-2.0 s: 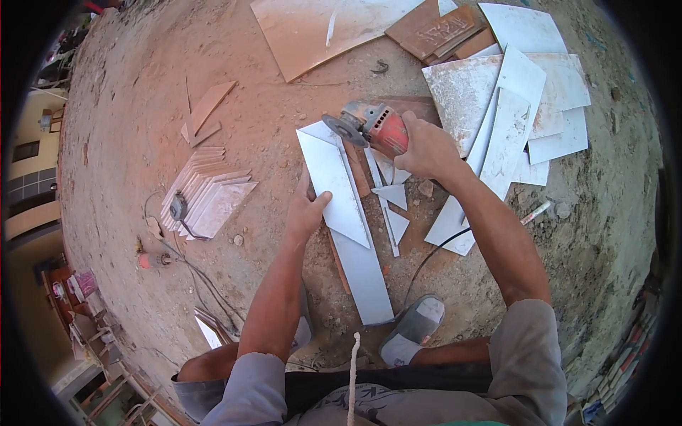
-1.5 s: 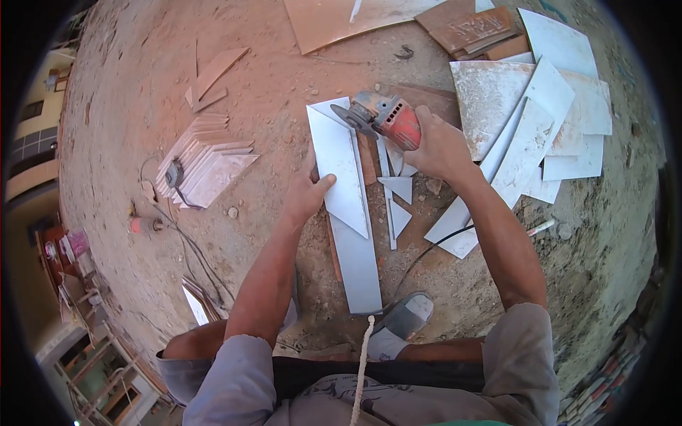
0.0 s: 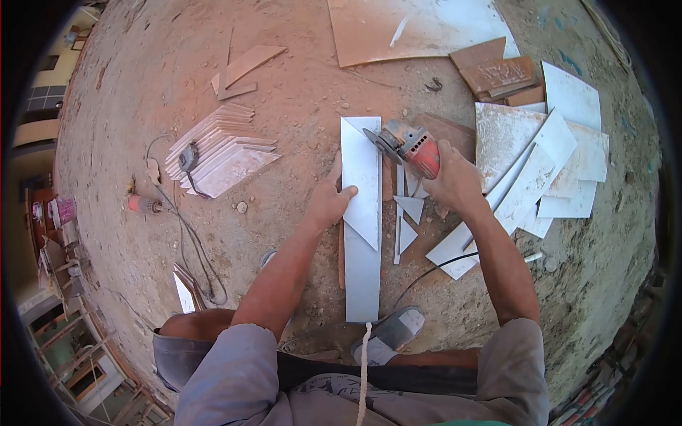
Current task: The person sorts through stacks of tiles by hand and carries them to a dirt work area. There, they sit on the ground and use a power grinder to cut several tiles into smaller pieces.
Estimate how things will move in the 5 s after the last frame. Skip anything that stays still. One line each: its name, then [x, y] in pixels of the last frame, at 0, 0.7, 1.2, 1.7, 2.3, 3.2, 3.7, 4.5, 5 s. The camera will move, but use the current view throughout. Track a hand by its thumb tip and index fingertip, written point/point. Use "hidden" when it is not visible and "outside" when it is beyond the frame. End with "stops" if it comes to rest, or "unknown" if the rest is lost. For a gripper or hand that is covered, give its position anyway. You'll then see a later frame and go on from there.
red and grey angle grinder: [421, 152] [386, 121] [388, 121] [413, 145] [454, 174] [506, 296] [483, 308] [444, 266] [464, 263]
long white tile strip: [361, 232] [365, 229] [364, 229] [366, 231] [365, 232] [363, 252] stops
short white trapezoid tile: [361, 181] [362, 180] [364, 181] [363, 182] [362, 181] [367, 214] [319, 217] [309, 212] [309, 212]
left hand: [352, 190]/[337, 155] [354, 190]/[337, 152] [353, 190]/[338, 152] [353, 188]/[338, 153] [364, 195]/[338, 161] [367, 239]/[348, 188] [336, 235]/[303, 200] [419, 325]/[411, 290] [384, 281]/[366, 240]
right hand: [433, 179]/[442, 152] [398, 146]/[407, 120] [399, 147]/[407, 120] [422, 171]/[432, 145] [452, 205]/[469, 180] [487, 311]/[505, 292] [464, 319]/[476, 303] [431, 281]/[421, 265] [440, 273]/[449, 263]

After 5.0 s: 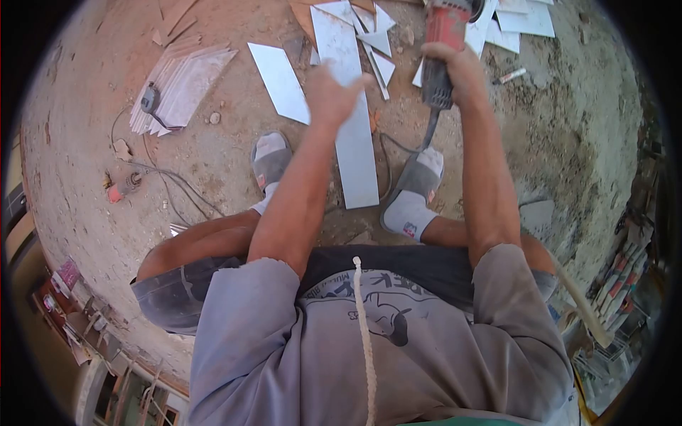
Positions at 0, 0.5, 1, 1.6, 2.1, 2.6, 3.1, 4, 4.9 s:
red and grey angle grinder: [444, 37] [485, 66] [384, 42] [369, 31] stops
left hand: [379, 93]/[344, 67] [367, 106]/[316, 72] [368, 114]/[332, 75] [358, 112]/[317, 96] stops
right hand: [428, 51]/[433, 49] [470, 70]/[476, 66] [378, 62]/[392, 46] [368, 51]/[382, 36] [365, 49]/[378, 37] [363, 48]/[378, 38] [362, 48]/[378, 38] [362, 46]/[376, 44] [363, 50]/[377, 47]

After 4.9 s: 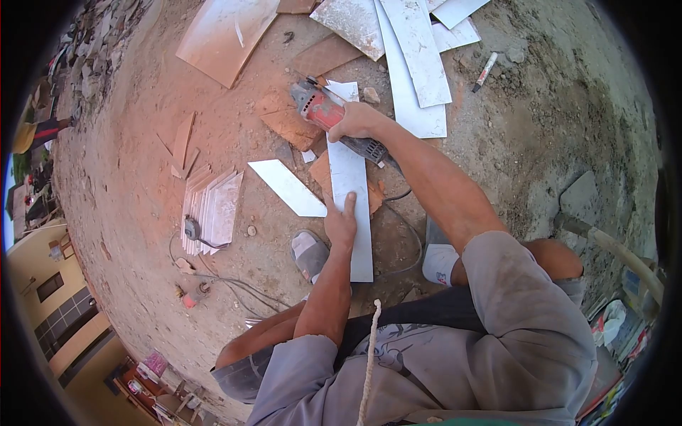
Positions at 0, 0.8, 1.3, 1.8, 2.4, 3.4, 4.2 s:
red and grey angle grinder: [330, 117] [334, 119] [337, 121] [339, 123] [342, 125] [347, 128] [351, 130]
right hand: [332, 140]/[348, 124] [337, 143]/[351, 127] [342, 145]/[356, 129] [345, 148]/[358, 130] [347, 150]/[359, 134] [352, 154]/[362, 136] [356, 157]/[363, 135]

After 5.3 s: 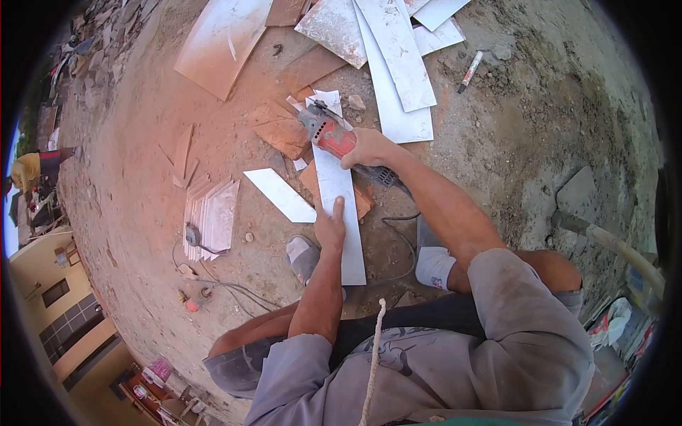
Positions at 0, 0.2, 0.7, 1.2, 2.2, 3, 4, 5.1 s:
red and grey angle grinder: [340, 141] [343, 143] [341, 143] [346, 146] [345, 145] [361, 144] [381, 113] [364, 117]
long white tile strip: [336, 187] [335, 188] [336, 188] [335, 188] [335, 188] [336, 188] [313, 185] [303, 162]
left hand: [339, 198]/[321, 195] [340, 198]/[321, 196] [339, 198]/[321, 196] [340, 198]/[321, 196] [340, 198]/[322, 196] [344, 196]/[307, 194] [329, 178]/[283, 176] [319, 151]/[272, 161]
right hand: [346, 167]/[354, 145] [348, 169]/[355, 147] [346, 168]/[355, 147] [351, 170]/[361, 148] [349, 169]/[358, 147] [365, 171]/[371, 151] [372, 137]/[381, 123] [356, 137]/[363, 124]

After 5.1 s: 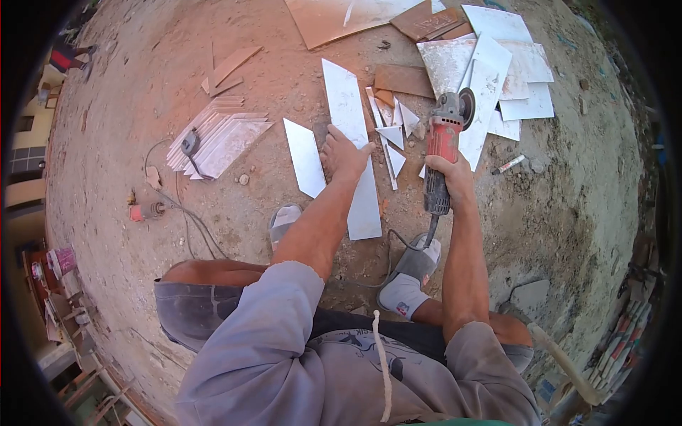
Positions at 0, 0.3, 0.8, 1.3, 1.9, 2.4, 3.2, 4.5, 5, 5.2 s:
red and grey angle grinder: [443, 148] [439, 143] [450, 144] [464, 136] [514, 147] [515, 148] [497, 147] [479, 143] stops
long white tile strip: [353, 146] [352, 144] [354, 148] [346, 142] [304, 146] [341, 98] [353, 127] stops
left hand: [373, 147]/[326, 127] [373, 142]/[326, 124] [334, 128]/[367, 116] [328, 130]/[355, 119] [288, 143]/[305, 116] [354, 127]/[313, 111] [368, 126]/[323, 137] [373, 152]/[327, 132] [365, 151]/[320, 137] [338, 167]/[300, 155]
right hand: [431, 158]/[435, 152] [429, 154]/[431, 150] [438, 151]/[440, 149] [453, 143]/[454, 140] [503, 149]/[503, 140] [504, 149]/[505, 142] [488, 150]/[490, 141] [469, 145]/[471, 141] [462, 145]/[463, 143] [463, 148]/[462, 146]

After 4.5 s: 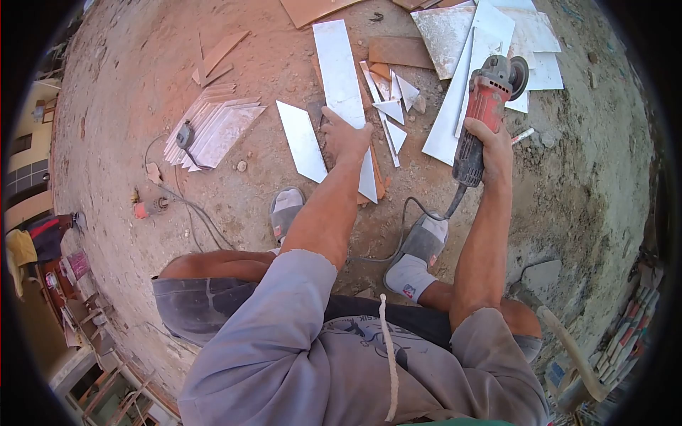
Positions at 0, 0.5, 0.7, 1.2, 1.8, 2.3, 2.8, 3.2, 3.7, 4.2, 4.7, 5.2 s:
red and grey angle grinder: [483, 116] [478, 112] [478, 116] [475, 116] [482, 121] [486, 131] [484, 135] [480, 133] [479, 136] [479, 142] [481, 144] [474, 140]
short white trapezoid tile: [302, 142] [302, 142] [303, 149] [303, 145] [340, 151] [388, 152] [387, 156] [393, 158] [390, 159] [397, 158] stops
left hand: [370, 129]/[320, 111] [362, 129]/[314, 117] [335, 146]/[294, 137] [322, 150]/[283, 137] [346, 144]/[305, 134] [374, 151]/[334, 133] [372, 154]/[335, 134] [374, 157]/[339, 135] [375, 156]/[339, 138] [376, 156]/[342, 137] [375, 156]/[346, 140] [376, 156]/[347, 141]
right hand: [472, 118]/[474, 114] [464, 118]/[465, 116] [464, 122]/[465, 119] [462, 119]/[465, 116] [467, 128]/[470, 124] [474, 134]/[473, 132] [473, 137]/[471, 134] [468, 135]/[467, 134] [467, 136]/[466, 135] [473, 141]/[470, 136] [472, 139]/[470, 135] [463, 138]/[461, 135]

